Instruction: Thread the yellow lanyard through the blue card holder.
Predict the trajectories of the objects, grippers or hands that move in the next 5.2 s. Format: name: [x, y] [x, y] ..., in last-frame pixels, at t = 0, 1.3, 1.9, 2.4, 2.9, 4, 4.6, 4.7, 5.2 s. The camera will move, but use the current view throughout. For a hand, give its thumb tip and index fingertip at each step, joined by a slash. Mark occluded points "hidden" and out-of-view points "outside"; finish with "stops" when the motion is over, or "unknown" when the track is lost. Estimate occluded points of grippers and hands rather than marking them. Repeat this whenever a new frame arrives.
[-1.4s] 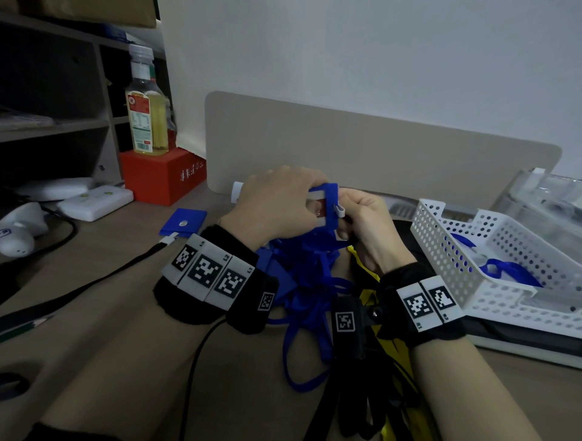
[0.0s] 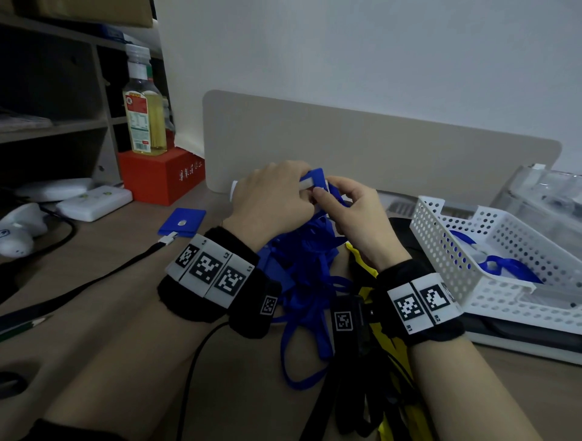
blue card holder with paper card: [312, 184] [301, 202] [315, 212] [302, 215] [266, 178] [254, 160] [304, 186] [324, 190] [358, 200]
blue lanyard: [335, 195] [328, 221] [332, 234] [348, 199] [315, 204] [306, 201] [443, 191] [470, 197] [506, 249]
left hand: [311, 188]/[308, 190] [313, 179]/[316, 180] [331, 186]/[342, 189] [313, 174]/[332, 227] [288, 160]/[291, 188] [294, 165]/[307, 176] [317, 181]/[340, 193] [335, 186]/[354, 197] [357, 181]/[361, 196]
right hand: [319, 187]/[309, 185] [332, 179]/[318, 205] [351, 166]/[333, 194] [394, 160]/[369, 167] [360, 171]/[341, 188] [300, 223]/[303, 238] [457, 170]/[444, 186] [477, 177]/[466, 190] [456, 193]/[460, 186]

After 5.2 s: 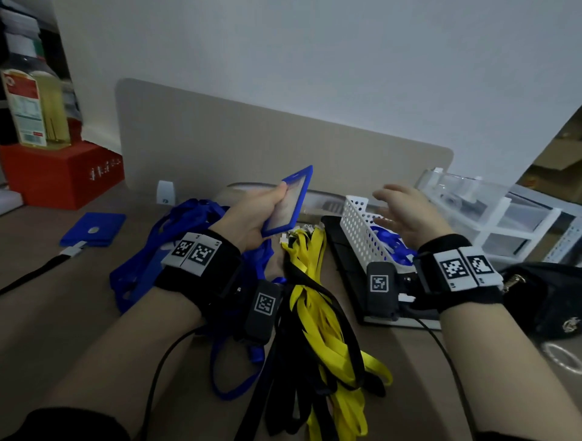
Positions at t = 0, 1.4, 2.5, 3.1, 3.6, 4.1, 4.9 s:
blue card holder with paper card: [288, 202] [259, 209] [268, 248] [258, 247] [260, 252] [271, 251] [262, 247]
yellow lanyard: hidden [307, 227] [307, 244] [307, 257] [304, 250] stops
left hand: [287, 184]/[291, 197] [250, 191]/[256, 194] [274, 201]/[282, 213] [272, 197]/[269, 220] [277, 197]/[272, 224] [282, 208]/[273, 232] [274, 206]/[284, 217]
right hand: [374, 194]/[377, 188] [310, 199]/[307, 198] [292, 207]/[287, 207] [273, 209]/[271, 227] [278, 212]/[279, 222] [281, 205]/[285, 206] [287, 210]/[286, 198]

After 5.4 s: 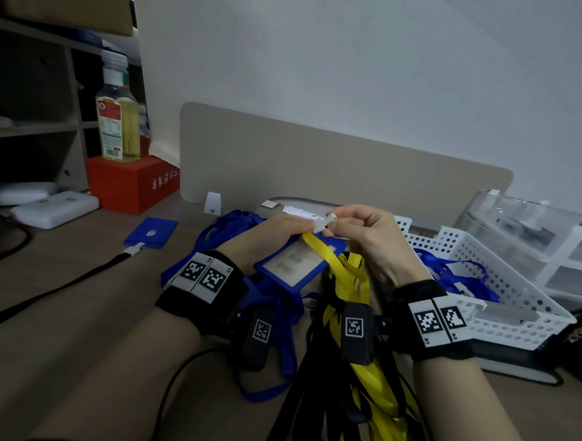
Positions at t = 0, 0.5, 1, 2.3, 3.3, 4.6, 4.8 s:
blue card holder with paper card: [296, 261] [300, 264] [299, 250] [292, 189] [280, 180] [396, 186] [391, 188]
yellow lanyard: [343, 269] [344, 271] [342, 274] [335, 273] [332, 277] [311, 271] [310, 271]
left hand: [315, 221]/[329, 236] [316, 224]/[326, 239] [307, 208]/[312, 228] [296, 209]/[314, 221] [292, 204]/[312, 216] [336, 225]/[328, 240] [339, 200]/[346, 223]
right hand: [325, 231]/[325, 217] [327, 227]/[328, 219] [343, 219]/[345, 221] [335, 226]/[337, 228] [325, 219]/[316, 230] [384, 198]/[380, 200] [375, 202]/[375, 203]

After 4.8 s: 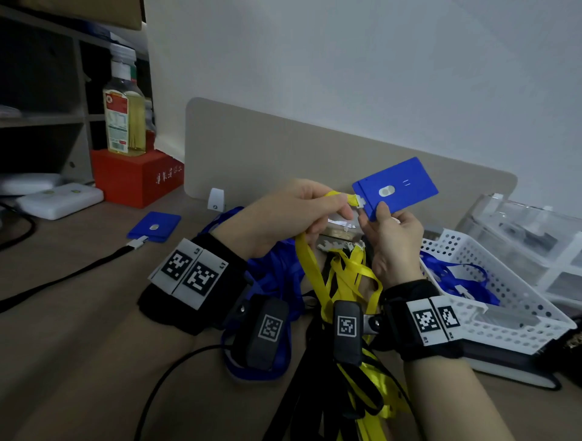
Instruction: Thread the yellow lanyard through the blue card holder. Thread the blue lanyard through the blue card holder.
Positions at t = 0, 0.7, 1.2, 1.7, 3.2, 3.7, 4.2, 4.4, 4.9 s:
blue card holder with paper card: [396, 188] [356, 199] [182, 194] [151, 221] [170, 208] [167, 212] [169, 210] [178, 208] [178, 208]
yellow lanyard: [313, 268] [206, 250] outside outside hidden [8, 282] [29, 273] outside outside
left hand: [344, 198]/[351, 222] [284, 191]/[288, 213] [94, 201]/[77, 224] outside unknown
right hand: [379, 202]/[379, 203] [350, 211]/[349, 215] [170, 206]/[175, 203] [136, 222]/[137, 233] [157, 219]/[162, 211] [161, 216]/[168, 216] [163, 206]/[170, 206] [177, 187]/[183, 192] [273, 220]/[274, 227]

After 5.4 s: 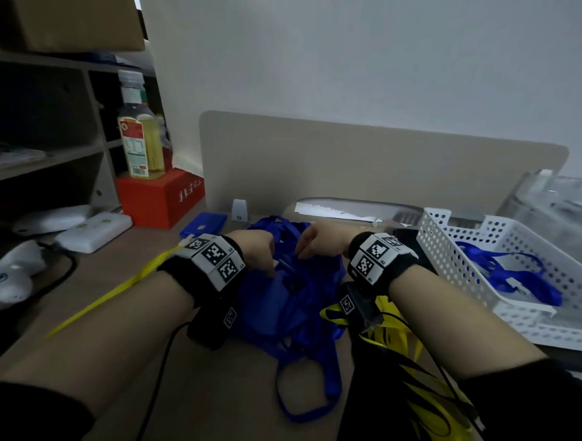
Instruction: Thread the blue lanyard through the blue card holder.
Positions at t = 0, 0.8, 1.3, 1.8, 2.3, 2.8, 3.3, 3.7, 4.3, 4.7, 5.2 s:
green pencil: hidden hidden [102, 384] [130, 245] [111, 239] [104, 249] stops
empty blue card holder: hidden hidden hidden hidden hidden hidden hidden [275, 283] [296, 205] [303, 222] [312, 233]
blue lanyard: hidden hidden hidden hidden hidden hidden hidden hidden [310, 241] [335, 249] [328, 259]
left hand: [277, 269]/[271, 254] [136, 274]/[141, 284] [106, 280]/[115, 289] [79, 274]/[89, 276] [79, 265]/[92, 280] [217, 255]/[215, 263] [285, 297]/[258, 270] [275, 300]/[255, 258] [285, 231]/[290, 186] [300, 242]/[309, 188] [308, 249]/[329, 201]
right hand: [299, 257]/[295, 256] [119, 385]/[124, 370] [118, 377]/[124, 368] [141, 250]/[151, 251] [121, 247]/[118, 241] [224, 229]/[228, 237] [286, 268]/[279, 264] [288, 279]/[277, 270] [303, 218]/[294, 196] [331, 214]/[317, 233] [320, 222]/[315, 234]

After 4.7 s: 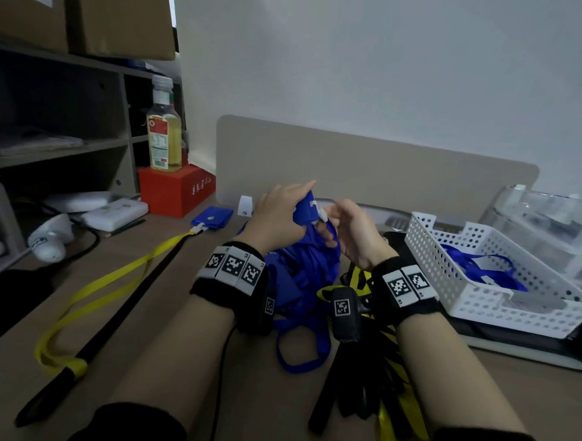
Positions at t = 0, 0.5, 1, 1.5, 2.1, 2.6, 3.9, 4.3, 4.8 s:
empty blue card holder: [306, 210] [312, 219] [307, 217] [308, 217] [319, 214] [324, 200] [294, 197] [290, 202] [315, 218]
blue lanyard: [331, 234] [325, 241] [336, 246] [344, 255] [342, 260] [345, 258] [328, 232] [345, 214] [455, 235]
left hand: [302, 226]/[312, 182] [309, 232]/[328, 193] [309, 232]/[322, 192] [313, 235]/[319, 211] [305, 220]/[308, 205] [317, 212]/[316, 191] [300, 184]/[318, 187] [297, 183]/[300, 181] [327, 206]/[336, 213]
right hand: [330, 205]/[317, 219] [320, 210]/[315, 218] [322, 205]/[327, 229] [332, 213]/[342, 236] [331, 204]/[342, 233] [335, 213]/[341, 219] [308, 259]/[293, 237] [344, 225]/[338, 224] [459, 228]/[462, 225]

